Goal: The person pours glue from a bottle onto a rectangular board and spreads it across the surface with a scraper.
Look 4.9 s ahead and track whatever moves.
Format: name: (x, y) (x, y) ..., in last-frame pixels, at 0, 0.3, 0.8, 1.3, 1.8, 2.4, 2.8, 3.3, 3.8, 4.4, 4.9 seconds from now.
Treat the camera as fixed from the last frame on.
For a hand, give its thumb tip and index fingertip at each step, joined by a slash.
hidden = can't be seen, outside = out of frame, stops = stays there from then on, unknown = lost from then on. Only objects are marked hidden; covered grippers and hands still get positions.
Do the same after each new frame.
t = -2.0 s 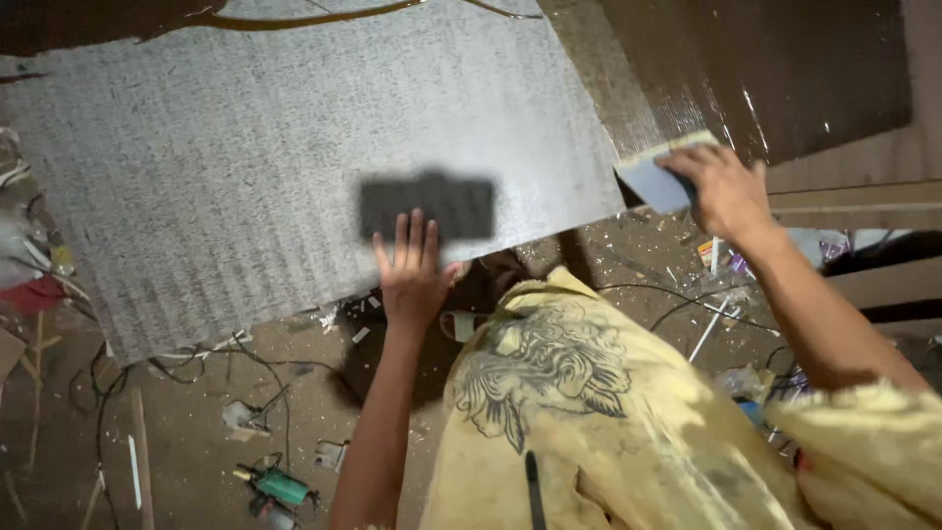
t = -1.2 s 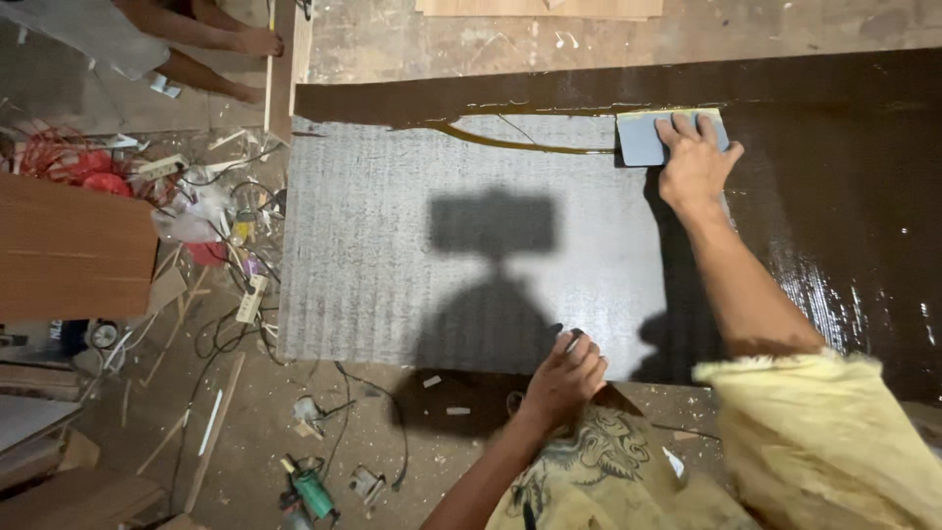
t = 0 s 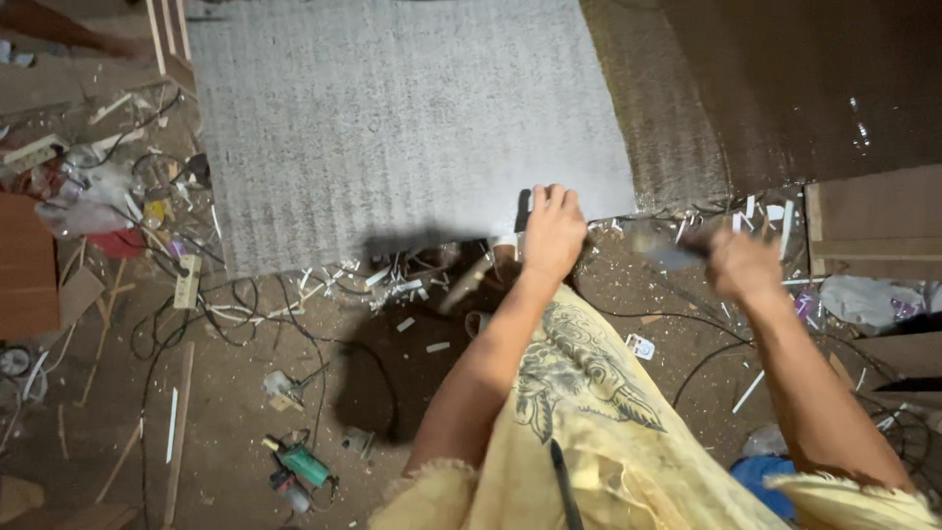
grey-blue flat glue scraper: (671, 246) (642, 133) outside (563, 18) (618, 185) (567, 111) outside outside (544, 167) (525, 212) outside
left hand: (575, 228)/(572, 218) (521, 236)/(511, 213) (519, 215)/(516, 208) (527, 223)/(514, 224) (524, 236)/(513, 226) (491, 242)/(491, 235) (472, 238)/(473, 235) (468, 237)/(470, 231) (463, 245)/(463, 247) (408, 257)/(409, 254) (380, 258)/(382, 250)
right hand: (724, 270)/(690, 234) (678, 169)/(641, 117) outside (601, 35)/(576, 12) (653, 210)/(617, 178) (592, 133)/(568, 100) outside outside (570, 182)/(547, 155) (566, 241)/(529, 205) (426, 8)/outside

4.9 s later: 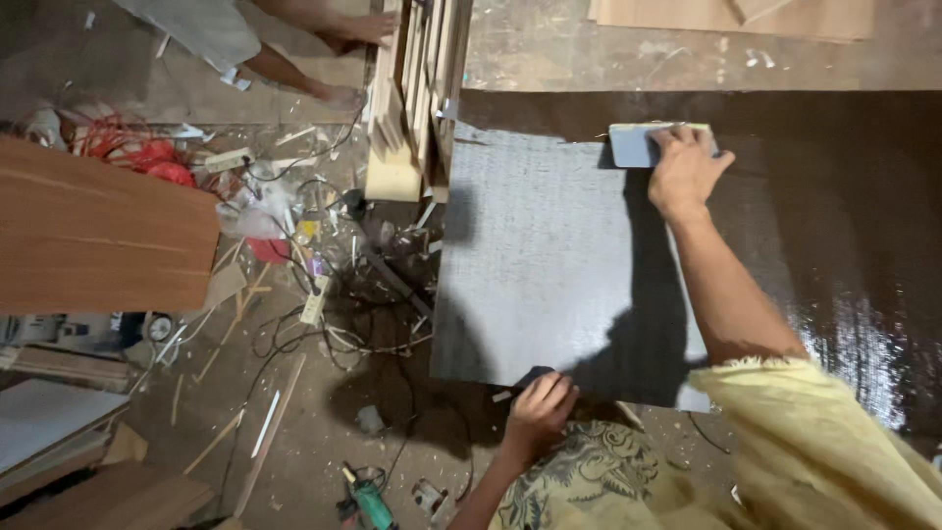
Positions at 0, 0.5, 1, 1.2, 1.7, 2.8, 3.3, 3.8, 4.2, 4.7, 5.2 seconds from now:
grey-blue flat glue scraper: (653, 144) (673, 282) (670, 434) (667, 397) (590, 162) (612, 423) (550, 198) (555, 142) (553, 289) (577, 439) (517, 163)
long rectangular laminate board: (736, 250) (736, 250) (736, 250) (736, 250) (736, 250) (736, 250) (736, 250) (736, 250) (697, 265) (719, 283) (696, 239)
left hand: (570, 392)/(573, 384) (566, 394)/(565, 391) (567, 389)/(566, 388) (541, 390)/(538, 389) (491, 390)/(496, 381) (489, 373)/(485, 370) (469, 309)/(454, 293) (462, 314)/(449, 299) (454, 307)/(452, 292) (461, 274)/(459, 267) (462, 291)/(464, 283)
right hand: (669, 168)/(647, 135) (705, 298)/(675, 275) (713, 469)/(683, 426) (701, 444)/(669, 396) (617, 181)/(593, 157) (652, 455)/(622, 418) (591, 227)/(560, 199) (577, 168)/(558, 132) (577, 304)/(558, 285) (587, 462)/(565, 426) (548, 192)/(525, 159)

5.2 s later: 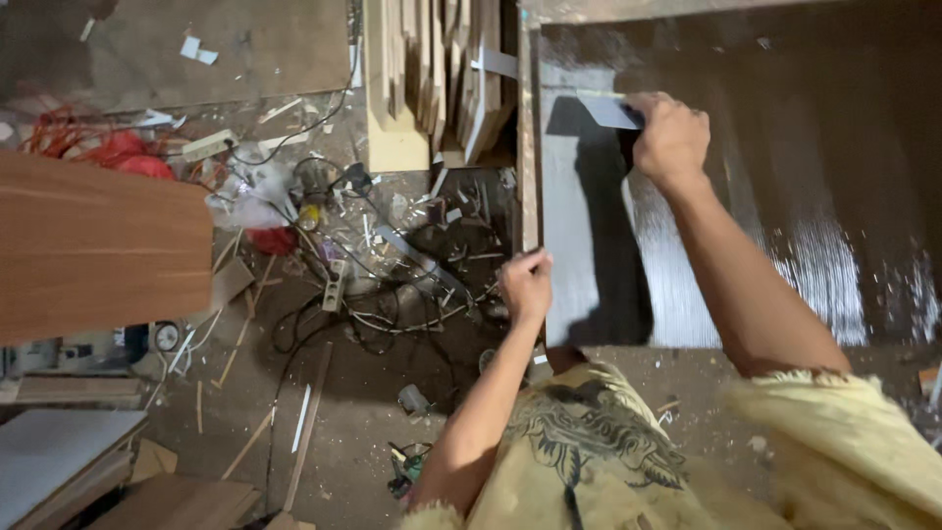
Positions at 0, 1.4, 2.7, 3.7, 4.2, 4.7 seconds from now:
grey-blue flat glue scraper: (615, 112) (673, 301) (558, 113) (514, 219) (615, 197) (618, 174)
long rectangular laminate board: (765, 177) (792, 204) (724, 183) (723, 179) (747, 182) (727, 173)
left hand: (547, 259)/(546, 250) (550, 245)/(548, 239) (551, 275)/(549, 269) (552, 327)/(546, 321) stops
right hand: (656, 140)/(623, 106) (685, 336)/(679, 329) (592, 133)/(576, 121) (542, 239)/(537, 233) (622, 205)/(626, 207) (628, 212)/(621, 194)

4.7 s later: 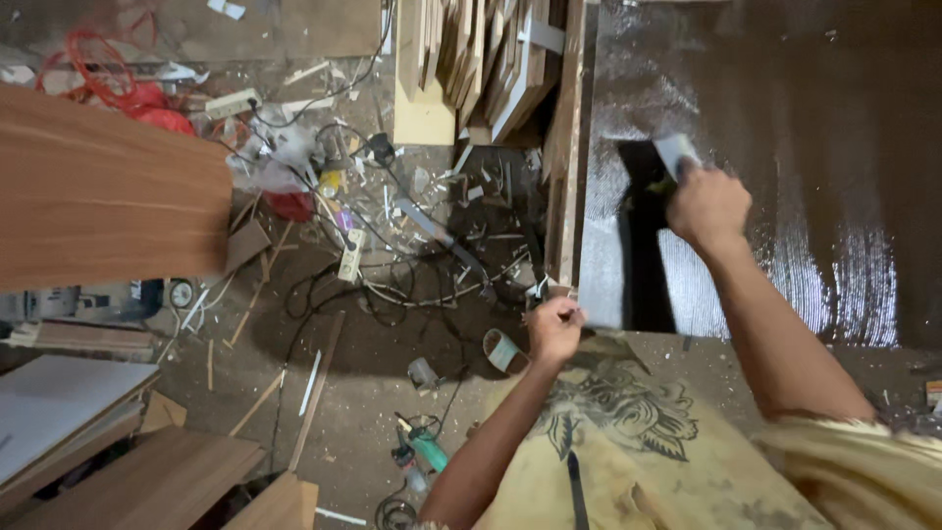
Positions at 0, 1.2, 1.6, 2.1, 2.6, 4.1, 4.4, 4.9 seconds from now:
grey-blue flat glue scraper: (679, 158) (619, 281) (617, 305) (673, 358) (650, 266) (781, 133) (779, 212) (805, 423)
long rectangular laminate board: (787, 165) (811, 185) stops
left hand: (584, 314)/(580, 307) (585, 325)/(586, 321) (534, 341)/(531, 334) (553, 352)/(550, 351) (566, 323)/(565, 324) (724, 342)/(745, 274) (720, 341)/(732, 266) (690, 375)/(706, 290)
right hand: (686, 197)/(678, 179) (646, 300)/(626, 280) (640, 319)/(621, 300) (702, 397)/(682, 361) (687, 291)/(658, 266) (814, 146)/(805, 153) (821, 216)/(804, 227) (852, 438)/(823, 422)

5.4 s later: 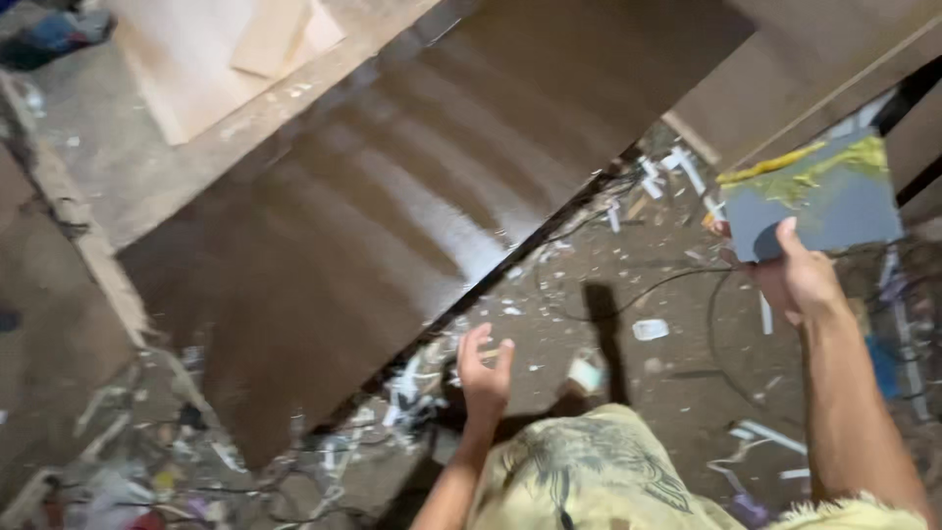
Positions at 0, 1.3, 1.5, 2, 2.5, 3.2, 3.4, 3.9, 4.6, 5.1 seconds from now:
grey-blue flat glue scraper: (810, 199) outside outside outside outside outside outside outside outside outside
long rectangular laminate board: (419, 199) (436, 192) (445, 184) (456, 173) (459, 172) (465, 151) (478, 128) stops
left hand: (502, 335)/(485, 320) (523, 264)/(520, 264) (530, 261)/(530, 260) (543, 242)/(538, 244) (550, 242)/(546, 241) (572, 206)/(564, 210) (595, 65)/(598, 68) outside stops
right hand: (781, 213)/(752, 234) outside outside/(721, 5) outside outside outside outside outside outside outside

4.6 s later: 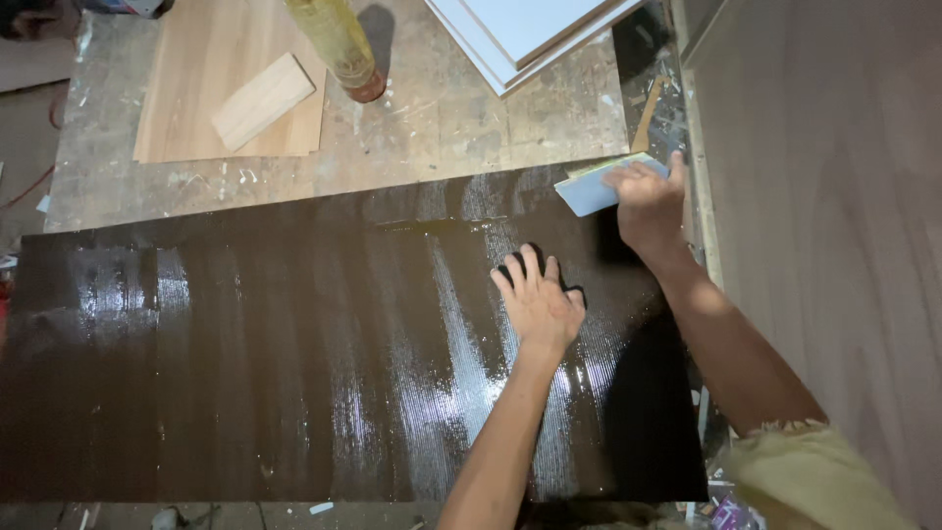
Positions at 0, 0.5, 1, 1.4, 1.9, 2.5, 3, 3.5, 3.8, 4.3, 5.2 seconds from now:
grey-blue flat glue scraper: (606, 184) (633, 201) (623, 204) (639, 257) (665, 303) (634, 304) (697, 340) (622, 365) (664, 354) (657, 401) (695, 502)
long rectangular laminate board: (361, 346) (361, 346) (361, 346) (361, 346) (361, 346) (361, 346) (361, 346) (370, 339) (363, 338) (338, 353) (349, 347)
left hand: (567, 297)/(549, 265) (565, 296)/(548, 266) (564, 296)/(551, 267) (554, 289)/(550, 259) (548, 290)/(548, 263) (536, 283)/(547, 263) (424, 503)/(420, 499) (432, 503)/(445, 505) (435, 503)/(447, 506) (434, 504)/(449, 510) (438, 520)/(450, 506)
right hand: (612, 181)/(605, 181) (654, 179)/(657, 186) (638, 183)/(636, 192) (668, 258)/(672, 257) (678, 292)/(680, 293) (662, 301)/(665, 306) (708, 352)/(681, 296) (651, 350)/(631, 361) (686, 358)/(655, 357) (679, 400)/(661, 408) (712, 501)/(692, 491)

